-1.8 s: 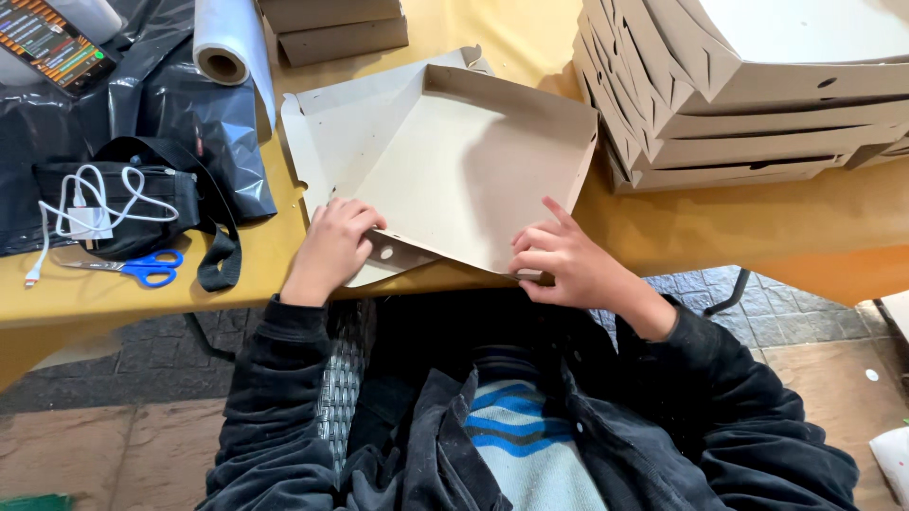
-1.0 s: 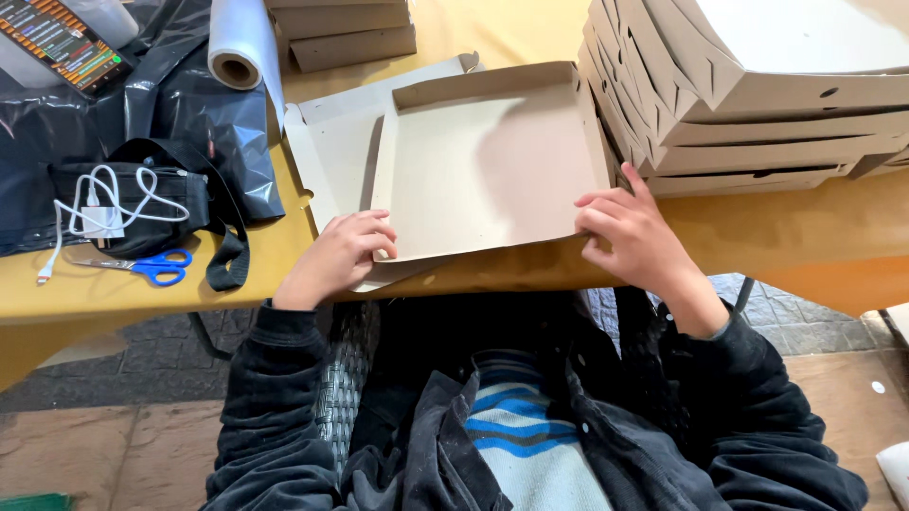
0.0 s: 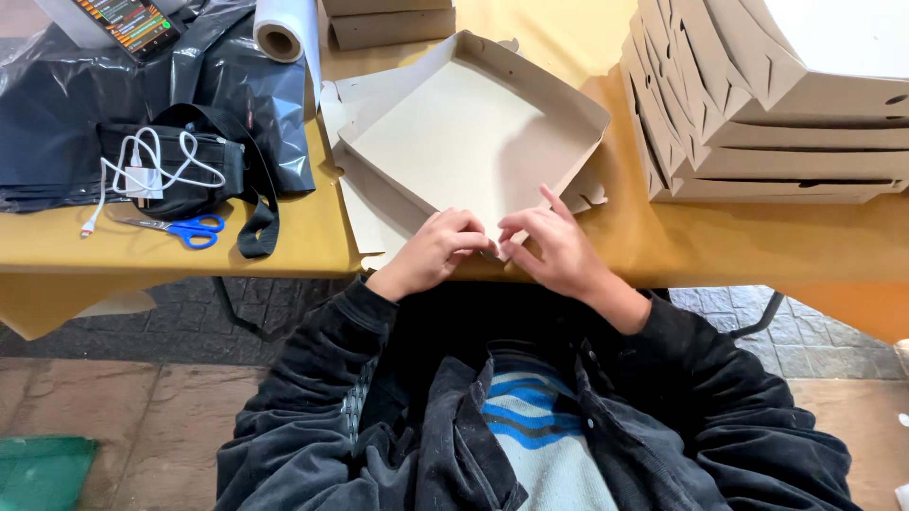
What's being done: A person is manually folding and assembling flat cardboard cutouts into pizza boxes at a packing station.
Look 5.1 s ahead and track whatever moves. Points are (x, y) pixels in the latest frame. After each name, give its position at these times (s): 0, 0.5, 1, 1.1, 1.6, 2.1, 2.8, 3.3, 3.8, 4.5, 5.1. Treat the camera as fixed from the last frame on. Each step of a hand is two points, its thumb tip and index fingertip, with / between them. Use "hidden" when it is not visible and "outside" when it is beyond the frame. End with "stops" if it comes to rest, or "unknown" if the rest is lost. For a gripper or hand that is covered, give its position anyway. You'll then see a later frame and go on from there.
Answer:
brown cardboard pizza box tray: (476, 142) (476, 140) (478, 138) (477, 138) (476, 134) (479, 142) (494, 133) outside outside outside outside
left hand: (480, 250)/(490, 252) (481, 244)/(491, 240) (487, 239)/(496, 237) (487, 238)/(496, 235) (476, 234)/(497, 224) (453, 229)/(465, 217) (396, 205)/(376, 195) (382, 140)/(351, 144) (693, 67)/(666, 73) (890, 40)/(833, 55) (845, 37)/(810, 9)
right hand: (502, 244)/(500, 230) (506, 267)/(499, 258) (493, 257)/(490, 246) (500, 262)/(491, 246) (495, 249)/(493, 238) (491, 260)/(495, 237) (565, 230)/(577, 219) (645, 107)/(659, 99) outside outside outside

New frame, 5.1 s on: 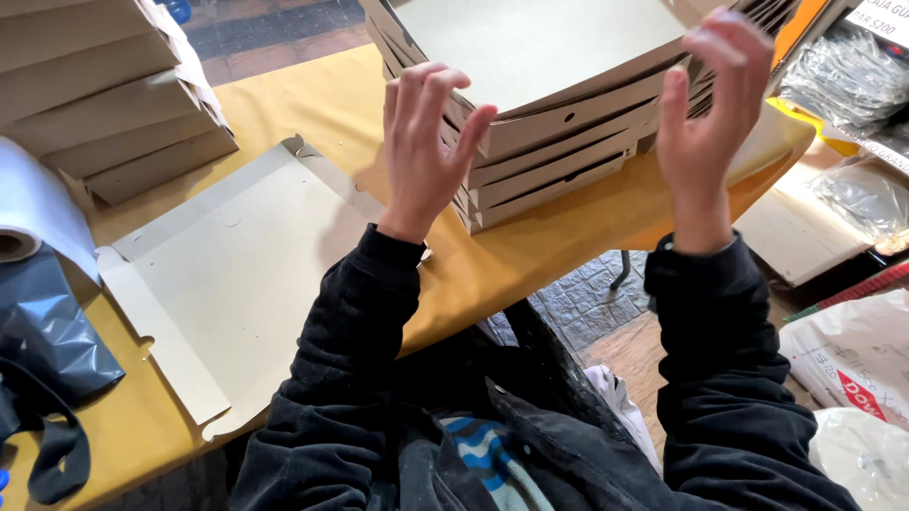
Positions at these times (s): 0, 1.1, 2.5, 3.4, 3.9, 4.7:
left hand: (494, 109)/(465, 90) (327, 170)/(315, 173) (348, 321)/(351, 311) (344, 328)/(348, 316) (346, 314)/(344, 312) (349, 324)/(349, 319)
right hand: (682, 61)/(684, 42) (259, 485)/(206, 485) (397, 299)/(387, 272) (414, 292)/(401, 270) (405, 286)/(400, 264) (402, 273)/(403, 264)

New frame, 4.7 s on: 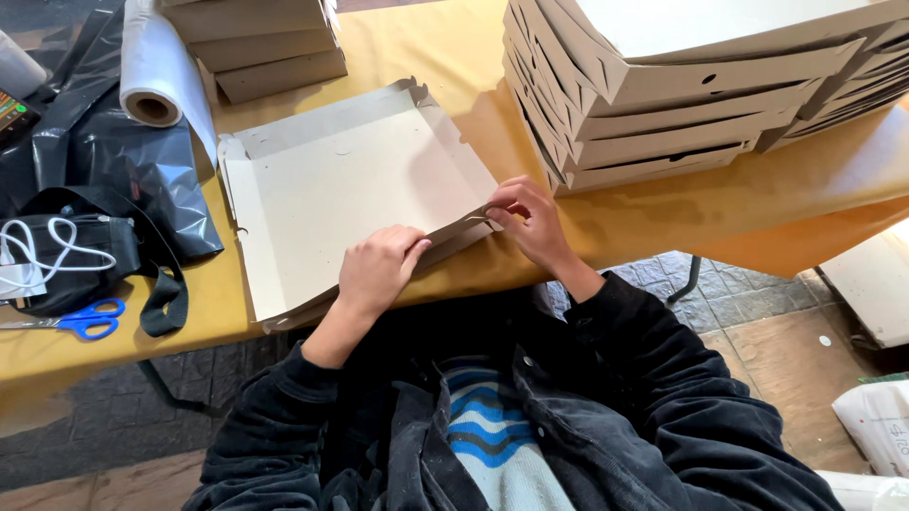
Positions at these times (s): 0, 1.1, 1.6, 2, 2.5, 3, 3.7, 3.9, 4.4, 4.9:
brown cardboard pizza box tray: (355, 196) (355, 196) (355, 193) (355, 193) (383, 184) (374, 189) (368, 174) stops
left hand: (424, 245)/(424, 242) (432, 253)/(431, 251) (430, 251)/(427, 249) (429, 253)/(428, 246) (369, 297)/(368, 279) (349, 323)/(352, 318) (426, 284)/(430, 265) (421, 281)/(426, 259) (418, 277)/(429, 256) (414, 272)/(434, 248)
right hand: (484, 209)/(487, 200) (481, 215)/(484, 188) (479, 216)/(498, 218) (481, 211)/(497, 215) (516, 182)/(526, 193) (518, 180)/(521, 189) (440, 280)/(427, 269) (438, 279)/(424, 271) (438, 286)/(428, 276) (429, 281)/(418, 270)

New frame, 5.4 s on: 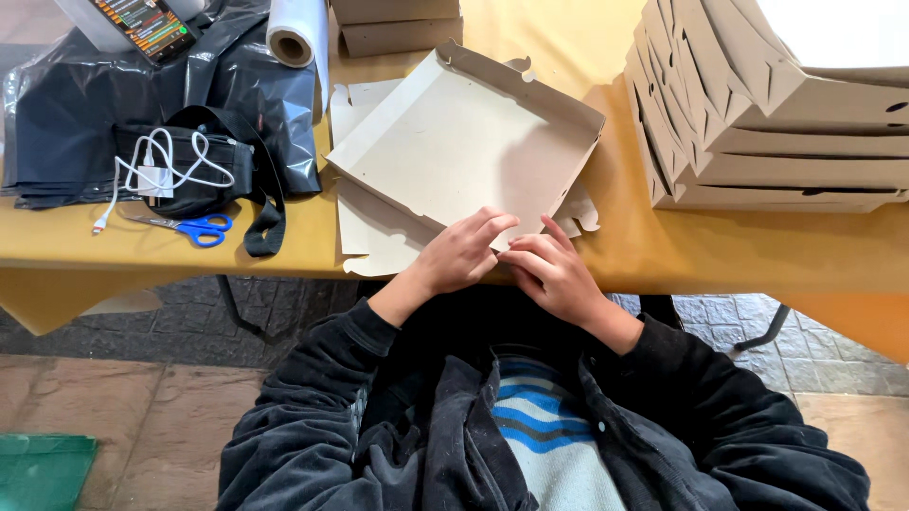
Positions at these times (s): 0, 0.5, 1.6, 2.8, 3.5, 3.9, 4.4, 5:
brown cardboard pizza box tray: (469, 145) (476, 154) (488, 167) (520, 151) (504, 172) (512, 163) (505, 169) (510, 164)
left hand: (487, 250)/(520, 220) (464, 245)/(468, 229) (443, 273)/(453, 274) (490, 266)/(529, 225) (428, 242)/(440, 234) (389, 246)/(408, 240) (454, 268)/(459, 275) (487, 286)/(490, 281)
right hand: (510, 266)/(503, 255) (533, 256)/(533, 242) (597, 222)/(592, 201) (496, 263)/(496, 251) (522, 291)/(525, 270) (609, 254)/(602, 240) (604, 222)/(602, 201) (564, 248)/(559, 223)

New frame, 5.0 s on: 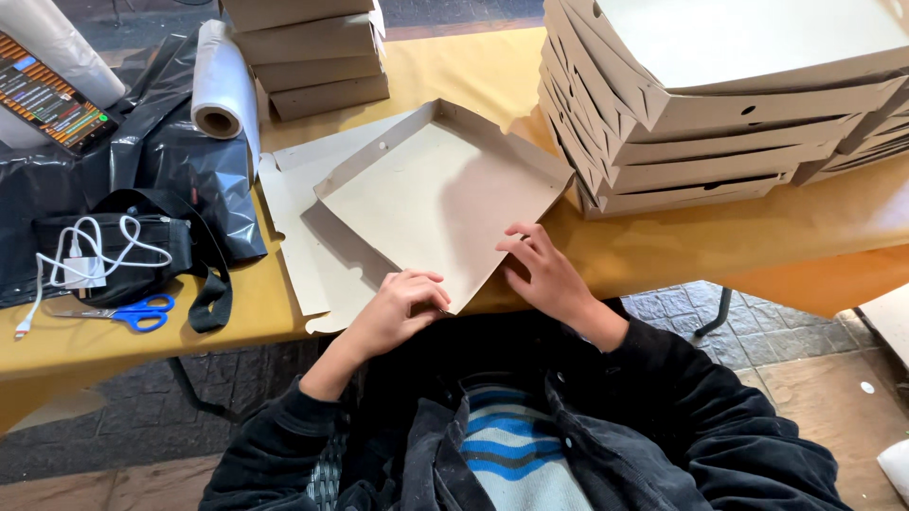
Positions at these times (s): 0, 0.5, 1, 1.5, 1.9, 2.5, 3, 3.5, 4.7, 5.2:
brown cardboard pizza box tray: (443, 202) (445, 202) (446, 202) (443, 202) (442, 198) (444, 195) (446, 191) (421, 196) (643, 11) outside
left hand: (441, 320)/(443, 315) (444, 325)/(447, 319) (446, 321)/(448, 317) (445, 322)/(447, 313) (441, 305)/(456, 292) (452, 325)/(454, 272) (454, 316)/(454, 278) (423, 300)/(402, 294) (634, 119)/(599, 118) (737, 43)/(717, 24)
right hand: (508, 271)/(497, 249) (455, 323)/(461, 315) (459, 325)/(469, 324) (460, 325)/(470, 324) (468, 313)/(453, 310) (445, 302)/(445, 299) (451, 304)/(447, 302) (481, 260)/(480, 239) (877, 14)/outside outside

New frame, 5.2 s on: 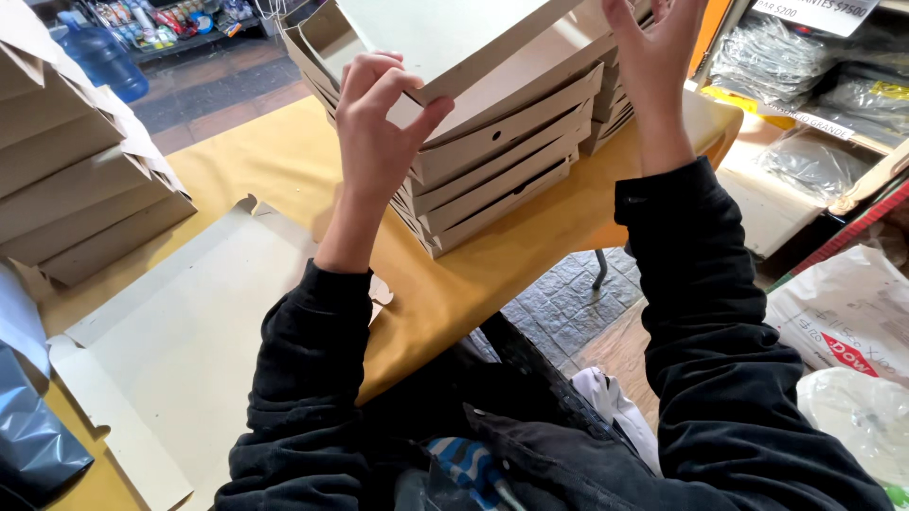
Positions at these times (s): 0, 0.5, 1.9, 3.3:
brown cardboard pizza box tray: (462, 21) (462, 38) (439, 73) (439, 73)
left hand: (448, 97)/(421, 90) (426, 121)/(408, 122) (415, 170)/(397, 135) (348, 348)/(380, 333)
right hand: outside (617, 17)/outside (563, 26)/outside (135, 231)/(127, 218)

